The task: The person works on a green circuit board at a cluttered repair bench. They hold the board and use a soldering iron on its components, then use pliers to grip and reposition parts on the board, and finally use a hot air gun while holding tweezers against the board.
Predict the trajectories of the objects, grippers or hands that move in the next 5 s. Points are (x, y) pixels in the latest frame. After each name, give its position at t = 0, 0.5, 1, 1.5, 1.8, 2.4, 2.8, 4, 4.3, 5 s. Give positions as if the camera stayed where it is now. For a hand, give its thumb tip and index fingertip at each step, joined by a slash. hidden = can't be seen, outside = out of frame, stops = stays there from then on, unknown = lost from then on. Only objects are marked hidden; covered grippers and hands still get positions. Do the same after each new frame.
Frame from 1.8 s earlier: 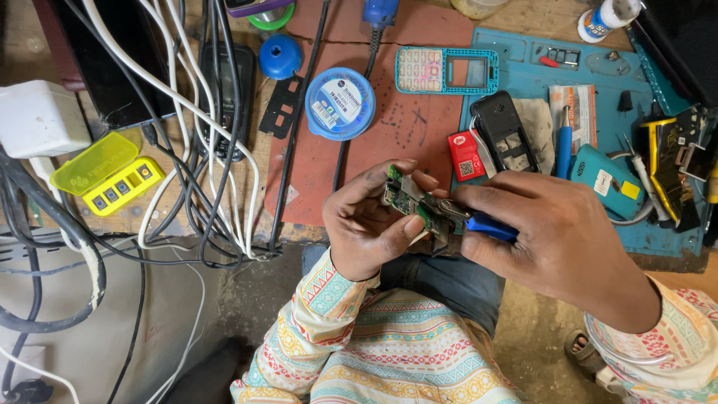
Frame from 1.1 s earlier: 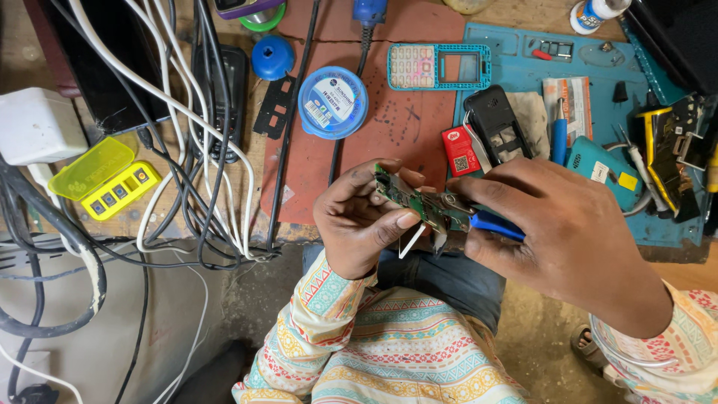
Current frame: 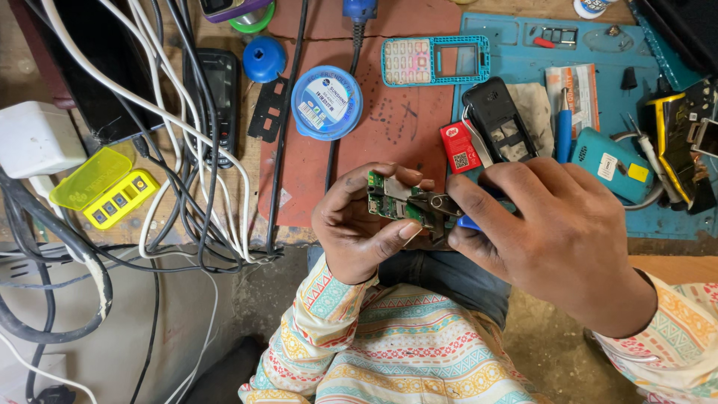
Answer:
green circuit board: (404, 204) (403, 209) (407, 218) (409, 206) (407, 205) (408, 206) (406, 215) (405, 240) (406, 246) (405, 252)
blue-handled cutting pliers: (460, 214) (463, 223) (469, 227) (472, 214) (467, 216) (464, 218) (469, 226) (467, 243) (468, 248) (500, 250)
left hand: (414, 228)/(392, 169) (407, 228)/(398, 174) (401, 236)/(415, 173) (408, 226)/(402, 162) (406, 224)/(396, 164) (419, 232)/(395, 169) (415, 239)/(403, 173) (400, 260)/(417, 195) (395, 263)/(419, 201) (404, 292)/(389, 203)
right hand: (458, 232)/(457, 182) (457, 249)/(454, 202) (473, 245)/(455, 224) (470, 242)/(463, 188) (463, 242)/(460, 189) (457, 241)/(463, 191) (464, 252)/(455, 205) (479, 262)/(446, 255) (480, 268)/(458, 268) (502, 283)/(477, 218)

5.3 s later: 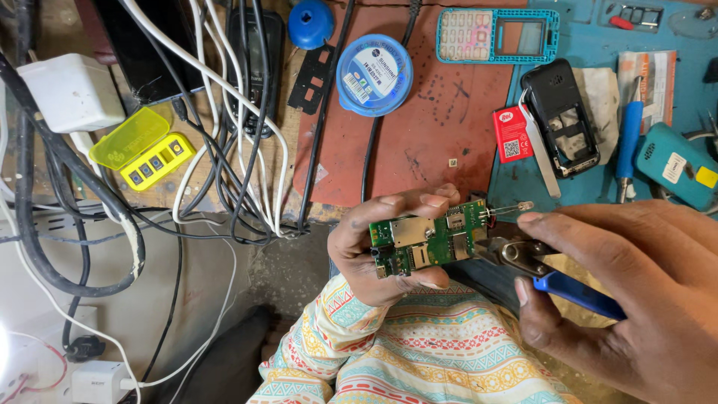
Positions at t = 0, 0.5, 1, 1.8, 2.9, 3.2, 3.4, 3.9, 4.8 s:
green circuit board: (430, 238) (424, 249) (427, 255) (439, 268) (422, 244) (425, 244) (426, 243) (436, 244) (439, 268)
blue-handled cutting pliers: (538, 270) (501, 274) (499, 275) (520, 280) (511, 246) (504, 251) (508, 252) (501, 250) (507, 263)
left hand: (434, 288)/(396, 202) (444, 306)/(396, 244) (451, 307)/(398, 257) (447, 320)/(424, 244) (412, 282)/(409, 172) (423, 286)/(408, 188) (420, 285)/(411, 189) (433, 283)/(420, 192) (431, 295)/(446, 204)
right hand: (524, 277)/(531, 213) (499, 279)/(492, 228) (497, 292)/(495, 233) (513, 306)/(510, 239) (509, 268)/(506, 211) (500, 273)/(498, 221) (504, 274)/(501, 219) (497, 277)/(499, 221) (508, 291)/(485, 247)

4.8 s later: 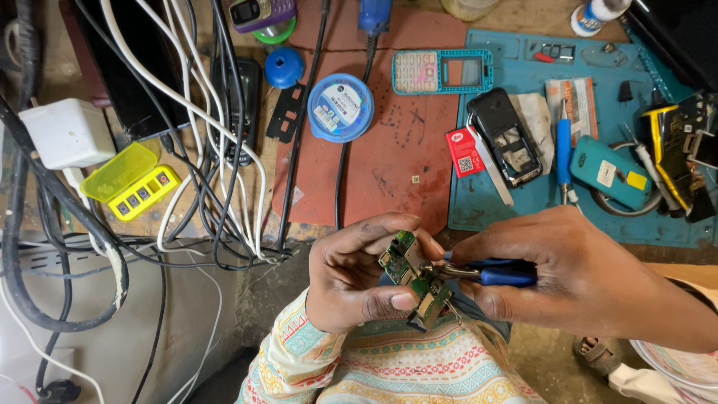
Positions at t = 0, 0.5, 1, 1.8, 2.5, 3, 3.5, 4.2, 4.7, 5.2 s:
green circuit board: (415, 279) (417, 260) (414, 238) (417, 235) (431, 239) (429, 247) (426, 259) (426, 250) (398, 223) (411, 233)
blue-handled cutting pliers: (480, 273) (480, 251) (480, 248) (468, 243) (490, 240) (498, 250) (505, 261) (503, 253) (505, 220) (493, 230)
left hand: (409, 307)/(417, 220) (408, 282)/(419, 201) (423, 282)/(381, 214) (426, 267)/(395, 227) (447, 270)/(423, 230) (432, 299)/(418, 224) (431, 295)/(433, 219) (418, 277)/(435, 207) (370, 227)/(393, 165) (385, 234)/(403, 174)
right hand: (483, 300)/(459, 260) (473, 274)/(454, 252) (471, 274)/(470, 219) (458, 269)/(465, 217) (482, 262)/(483, 216) (498, 276)/(476, 244) (495, 288)/(480, 263) (488, 276)/(507, 265) (505, 238)/(499, 187) (484, 255)/(481, 195)

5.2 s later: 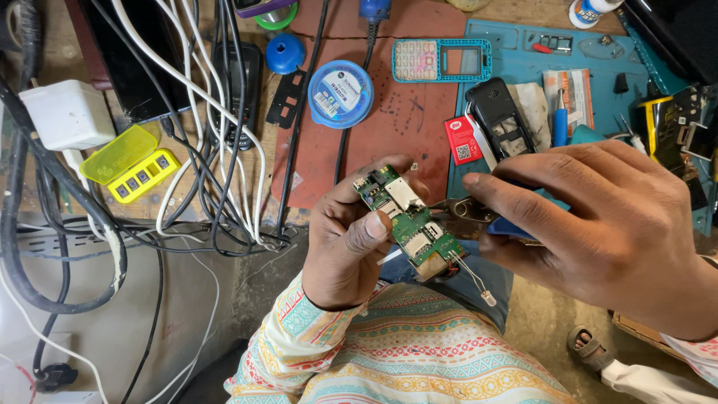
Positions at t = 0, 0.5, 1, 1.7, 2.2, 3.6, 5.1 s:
green circuit board: (408, 220) (412, 222) (409, 236) (412, 226) (410, 226) (411, 239) (419, 238)
blue-handled cutting pliers: (489, 218) (478, 212) (484, 232) (495, 214) (475, 217) (477, 233) (480, 233)
left hand: (383, 219)/(401, 163) (395, 226)/(400, 169) (388, 229)/(415, 176) (385, 220)/(398, 178) (385, 231)/(388, 181) (393, 238)/(406, 185) (400, 240)/(412, 180)
right hand: (480, 243)/(478, 182) (467, 233)/(470, 181) (478, 254)/(474, 206) (491, 244)/(486, 184) (474, 239)/(469, 187) (472, 252)/(469, 209) (476, 249)/(474, 202)

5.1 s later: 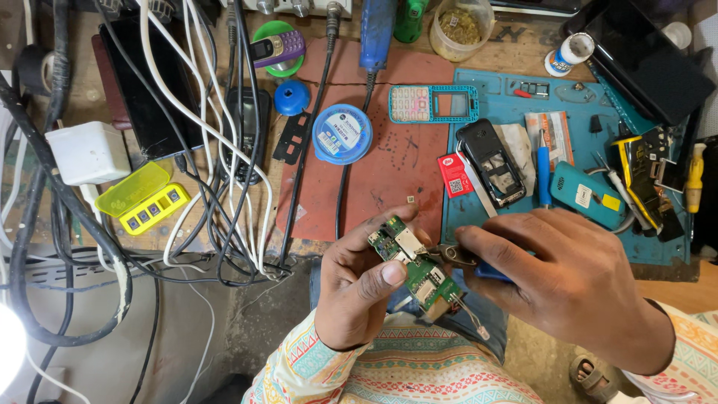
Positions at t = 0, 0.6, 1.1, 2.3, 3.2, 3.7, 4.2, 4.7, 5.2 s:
green circuit board: (416, 267) (405, 253) (407, 270) (406, 272) (358, 231) (362, 211) (382, 204) (393, 222) (381, 233)
blue-handled cutting pliers: (475, 261) (470, 266) (486, 286) (484, 283) (469, 209) (423, 181) stops
left hand: (399, 269)/(409, 211) (414, 269)/(386, 186) (412, 284)/(416, 230) (412, 300)/(419, 217) (359, 237)/(348, 166) (335, 217)/(336, 151) (362, 221)/(330, 154) (367, 245)/(350, 199) (374, 260)/(358, 226)
right hand: (472, 277)/(468, 232) (476, 280)/(468, 235) (493, 318)/(478, 260) (484, 317)/(475, 271) (466, 237)/(470, 186) (429, 217)/(472, 143) (401, 247)/(412, 188) (415, 247)/(401, 201) (465, 218)/(447, 164)

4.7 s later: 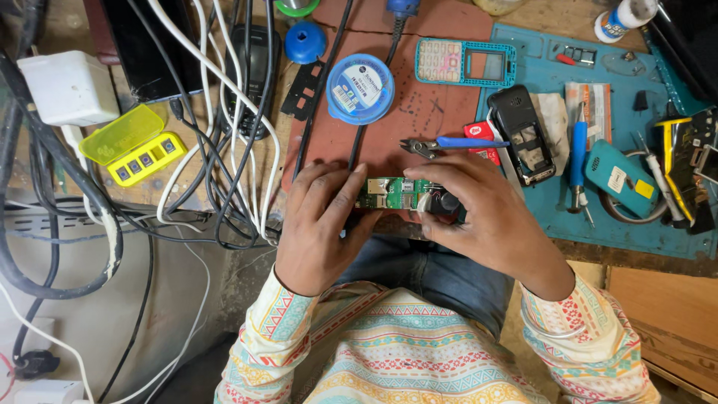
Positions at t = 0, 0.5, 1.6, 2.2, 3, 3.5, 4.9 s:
green circuit board: (402, 194) (389, 204) (380, 180) (393, 179) (411, 193) (412, 191) (422, 195)
blue-handled cutting pliers: (442, 148) (442, 148) (476, 131) (458, 174) (471, 174) (465, 173) (482, 164)
left hand: (373, 216)/(360, 166) (380, 232)/(366, 195) (341, 165)/(361, 128) (359, 167)/(372, 128) (378, 177)/(397, 136) (381, 178)/(399, 137) (391, 180)/(401, 144)
right hand: (423, 222)/(413, 172) (478, 196)/(466, 135) (493, 166)/(485, 109) (459, 197)/(451, 138) (461, 152)/(493, 148) (474, 173)/(474, 137) (477, 171)/(483, 135)

